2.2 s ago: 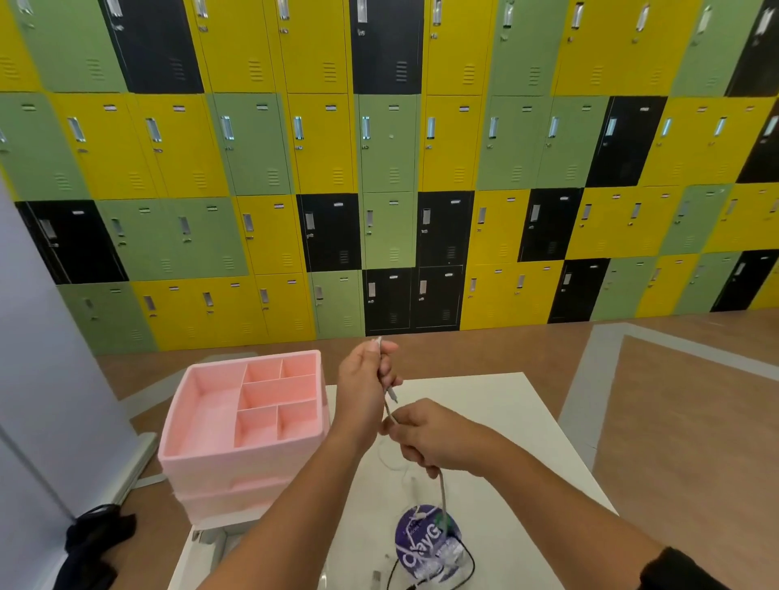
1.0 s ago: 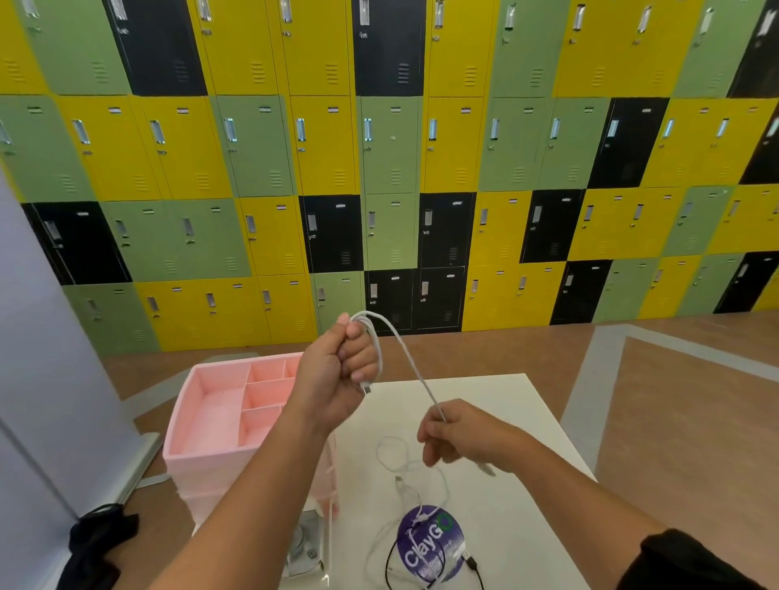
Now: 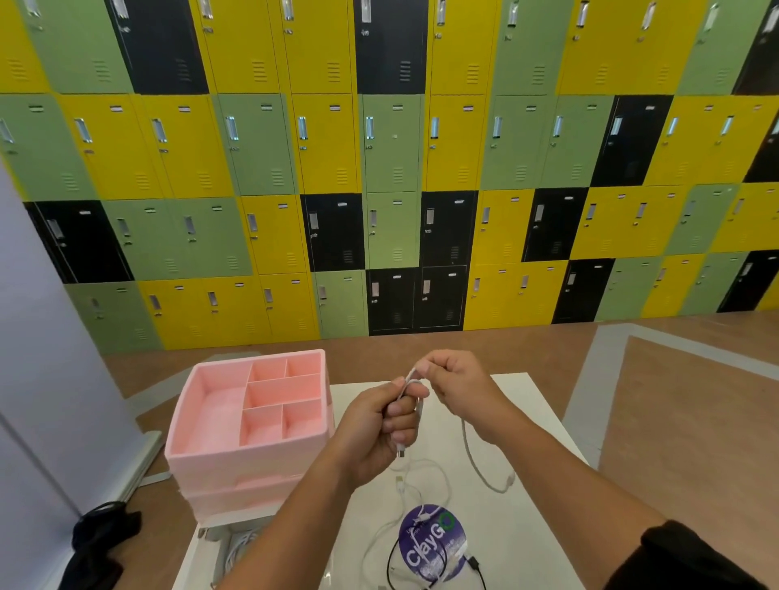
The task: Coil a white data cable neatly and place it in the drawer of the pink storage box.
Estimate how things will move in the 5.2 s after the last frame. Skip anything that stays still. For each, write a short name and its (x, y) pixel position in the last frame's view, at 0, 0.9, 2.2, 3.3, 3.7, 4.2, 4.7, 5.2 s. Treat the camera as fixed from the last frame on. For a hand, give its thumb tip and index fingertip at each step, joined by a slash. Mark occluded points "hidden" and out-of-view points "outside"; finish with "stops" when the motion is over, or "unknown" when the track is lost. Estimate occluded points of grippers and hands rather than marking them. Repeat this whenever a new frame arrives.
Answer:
white data cable: (414, 401) (382, 389) (397, 419) (407, 416) (407, 412) (395, 408) (398, 414) (392, 421)
left hand: (405, 379)/(426, 393) (365, 350)/(387, 356) (386, 385)/(388, 407) (393, 376)/(402, 401) (397, 376)/(403, 399) (393, 378)/(396, 373) (395, 381)/(399, 387) (387, 385)/(390, 392)
right hand: (422, 363)/(411, 378) (395, 430)/(382, 449) (432, 396)/(419, 410) (415, 400)/(391, 408) (404, 423)/(401, 418) (395, 415)/(415, 410) (405, 413)/(411, 419) (407, 412)/(408, 418)

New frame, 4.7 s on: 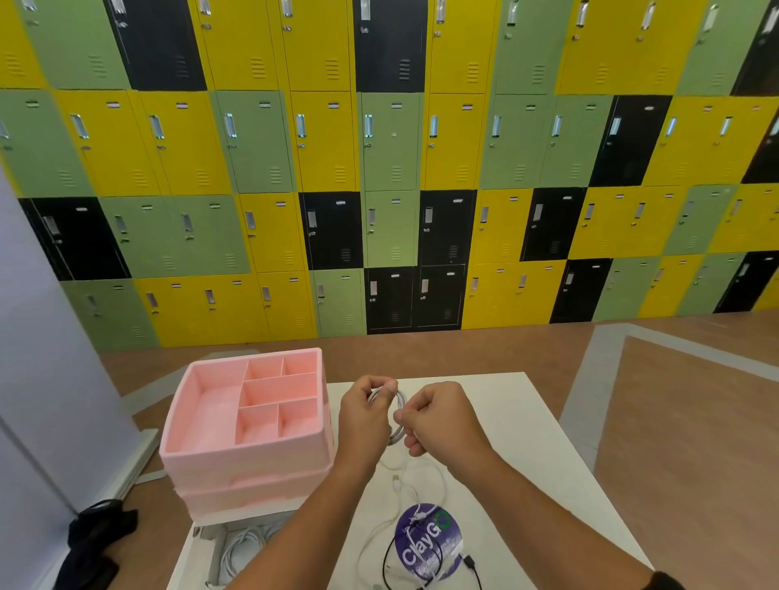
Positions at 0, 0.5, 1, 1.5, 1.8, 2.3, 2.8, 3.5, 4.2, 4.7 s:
left hand: (391, 380)/(395, 386) (383, 384)/(386, 391) (398, 391)/(402, 401) (389, 392)/(397, 401) (394, 393)/(395, 407) (398, 370)/(404, 383) (400, 380)/(410, 374) (378, 376)/(384, 390) (399, 395)/(398, 390) (394, 384)/(393, 396)
right hand: (400, 413)/(407, 419) (403, 412)/(403, 417) (415, 394)/(411, 404) (407, 404)/(404, 411) (417, 388)/(405, 389) (419, 389)/(403, 387) (405, 416)/(393, 404) (411, 398)/(395, 398) (418, 383)/(409, 390) (400, 391)/(410, 379)

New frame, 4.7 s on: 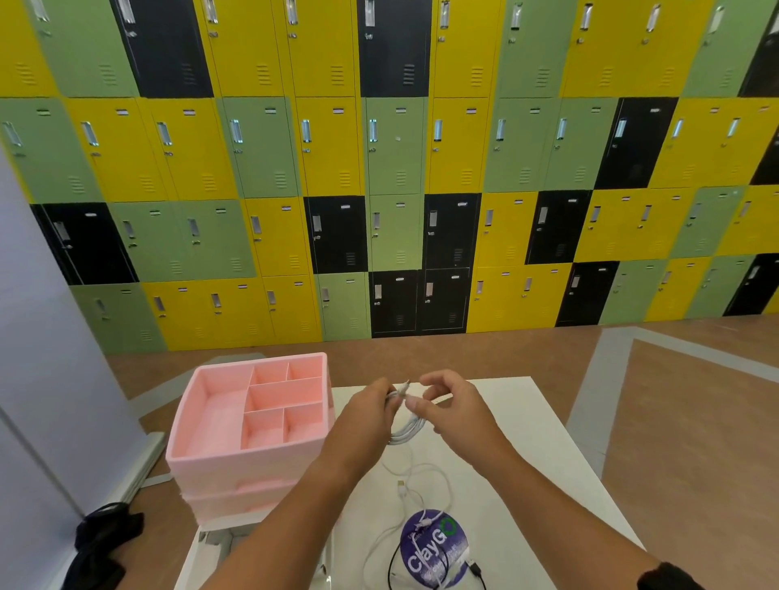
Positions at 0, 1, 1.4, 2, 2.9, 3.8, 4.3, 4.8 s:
white data cable: (405, 417) (408, 407) (410, 407) (403, 397) (384, 409) (242, 572) (281, 553) (278, 547)
left hand: (399, 389)/(398, 401) (392, 382)/(402, 398) (393, 386)/(402, 402) (380, 381)/(390, 396) (365, 402)/(373, 412) (226, 567)/(219, 579) (272, 557)/(269, 555) (275, 545)/(273, 543)
right hand: (406, 396)/(416, 385) (411, 432)/(406, 422) (428, 399)/(412, 393) (408, 402)/(410, 399) (398, 403)/(399, 395) (265, 570)/(278, 555) (303, 543)/(301, 541) (289, 556)/(285, 555)

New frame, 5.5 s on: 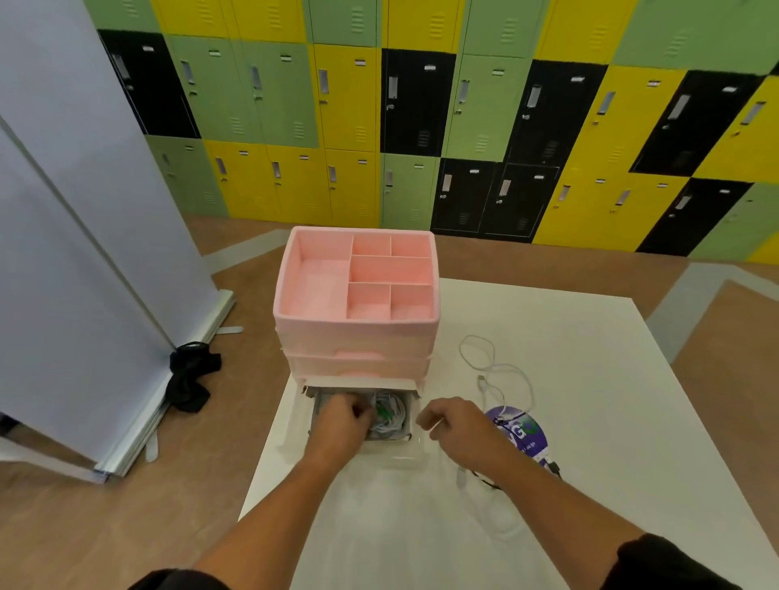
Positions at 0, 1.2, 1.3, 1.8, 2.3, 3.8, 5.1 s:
thin white data cable: (493, 375) (512, 367) (524, 363) (551, 334) (541, 329) (545, 317) (594, 280)
short black cable: (517, 468) (526, 461) (516, 454) (499, 459) (522, 447) (546, 482) (546, 482)
left hand: (371, 413)/(374, 419) (529, 361)/(530, 366) (536, 353)/(533, 360) (516, 375)/(514, 391) (506, 325)/(527, 343) (520, 342)/(534, 365) (538, 319)/(545, 343)
right hand: (447, 427)/(417, 428) (564, 370)/(552, 360) (569, 362)/(562, 363) (713, 296)/(702, 307) (629, 372)/(613, 365) (641, 284)/(616, 294) (713, 259)/(687, 261)

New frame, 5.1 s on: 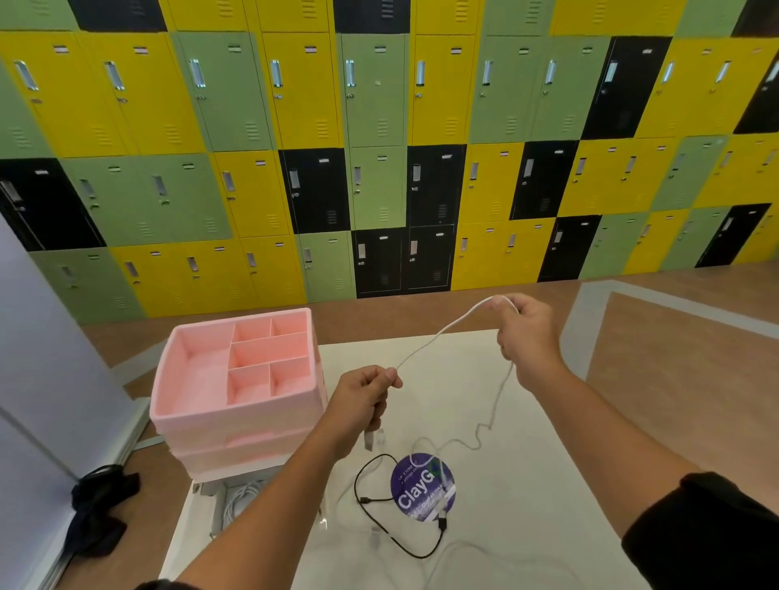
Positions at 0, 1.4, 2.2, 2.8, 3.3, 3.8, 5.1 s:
thin white data cable: (456, 322) (388, 385) (410, 362) (405, 356) (378, 370) (399, 388) (374, 363)
left hand: (391, 369)/(400, 388) (361, 317)/(378, 334) (400, 356)/(407, 378) (394, 341)/(394, 356) (358, 326)/(381, 332) (402, 372)/(415, 387) (355, 327)/(371, 324)
right hand: (499, 296)/(483, 301) (400, 411)/(395, 422) (416, 356)/(414, 356) (414, 354)/(403, 367) (388, 396)/(384, 425) (405, 368)/(416, 367) (383, 388)/(381, 413)

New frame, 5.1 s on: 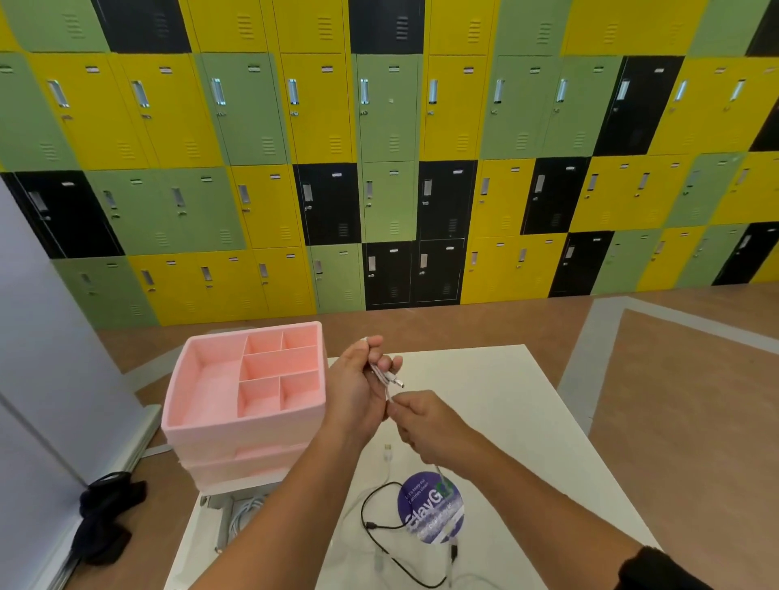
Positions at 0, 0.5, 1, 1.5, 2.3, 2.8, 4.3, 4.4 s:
thin white data cable: (383, 380) (400, 401) (403, 385) (399, 366) (410, 400) (417, 405) (417, 380) (420, 383)
left hand: (365, 343)/(381, 340) (403, 365)/(418, 394) (399, 360)/(418, 377) (386, 338)/(407, 343) (408, 367)/(417, 394) (406, 364)/(419, 388) (406, 348)/(415, 369) (407, 352)/(419, 375)
right hand: (392, 405)/(389, 431) (407, 370)/(415, 375) (416, 358)/(413, 370) (415, 371)/(405, 391) (411, 367)/(413, 375) (417, 363)/(420, 383) (422, 360)/(407, 370) (425, 362)/(407, 376)

